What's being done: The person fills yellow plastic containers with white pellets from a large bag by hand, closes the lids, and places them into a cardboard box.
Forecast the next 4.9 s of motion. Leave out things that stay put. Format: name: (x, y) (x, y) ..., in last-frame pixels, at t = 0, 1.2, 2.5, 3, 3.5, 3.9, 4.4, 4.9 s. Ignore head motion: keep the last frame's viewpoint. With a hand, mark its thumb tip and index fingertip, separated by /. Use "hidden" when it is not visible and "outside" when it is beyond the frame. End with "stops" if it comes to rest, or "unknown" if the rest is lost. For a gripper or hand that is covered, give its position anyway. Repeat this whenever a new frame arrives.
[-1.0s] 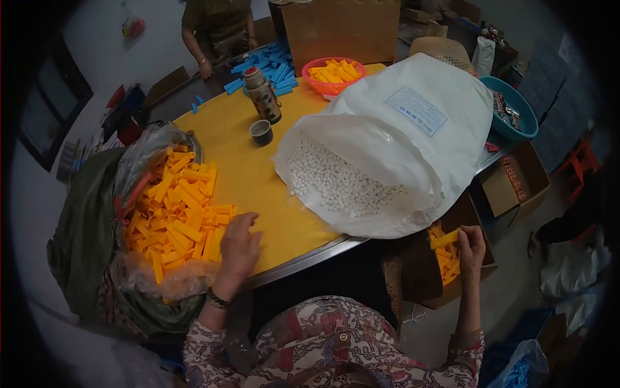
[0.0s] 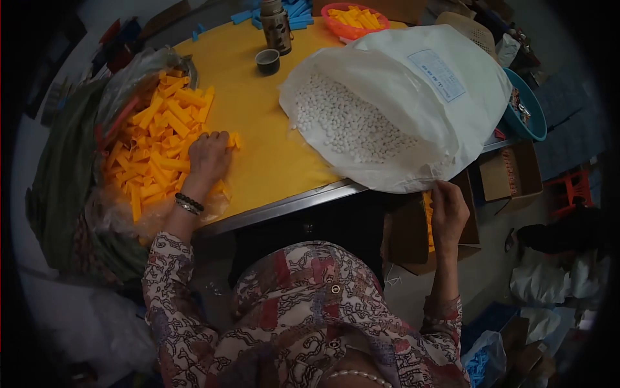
yellow plastic container: (229, 142) (323, 159) (329, 130) (329, 129) (329, 130) (334, 137) (327, 131) (334, 132)
left hand: (227, 149)/(225, 140) (320, 173)/(316, 158) (329, 134)/(332, 118) (332, 138)/(335, 123) (332, 139)/(333, 126) (335, 143)/(337, 125) (330, 142)/(337, 125) (333, 147)/(337, 128)
right hand: (436, 189)/(438, 184) (328, 166)/(331, 144) (346, 125)/(343, 114) (338, 125)/(339, 118) (352, 129)/(353, 120) (337, 125)/(334, 116) (351, 125)/(355, 122) (345, 134)/(347, 129)

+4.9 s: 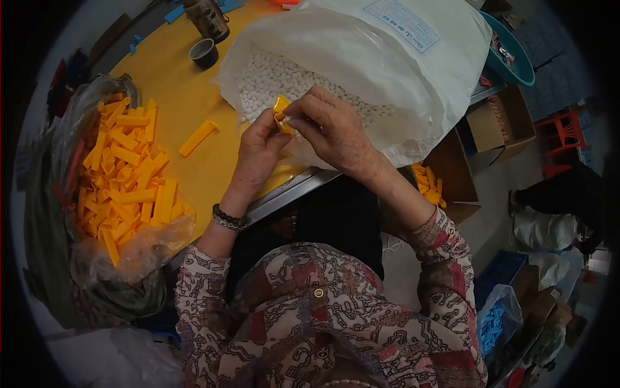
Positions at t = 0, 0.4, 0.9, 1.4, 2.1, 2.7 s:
yellow plastic container: (283, 118) (278, 120) (281, 131) (294, 127) (424, 176) hidden
yellow plastic container: (199, 138) (199, 138) (199, 138) (199, 138) (209, 137) (223, 130)
left hand: (288, 135)/(288, 111) (287, 135)/(288, 113) (286, 139)/(291, 123) (295, 139)/(293, 121) (221, 143)/(210, 121) (228, 139)/(220, 127)
right hand: (295, 120)/(295, 114) (310, 113)/(309, 105) (300, 129)/(297, 116) (318, 136)/(314, 117) (444, 168)/(444, 165) (425, 172)/(428, 163)

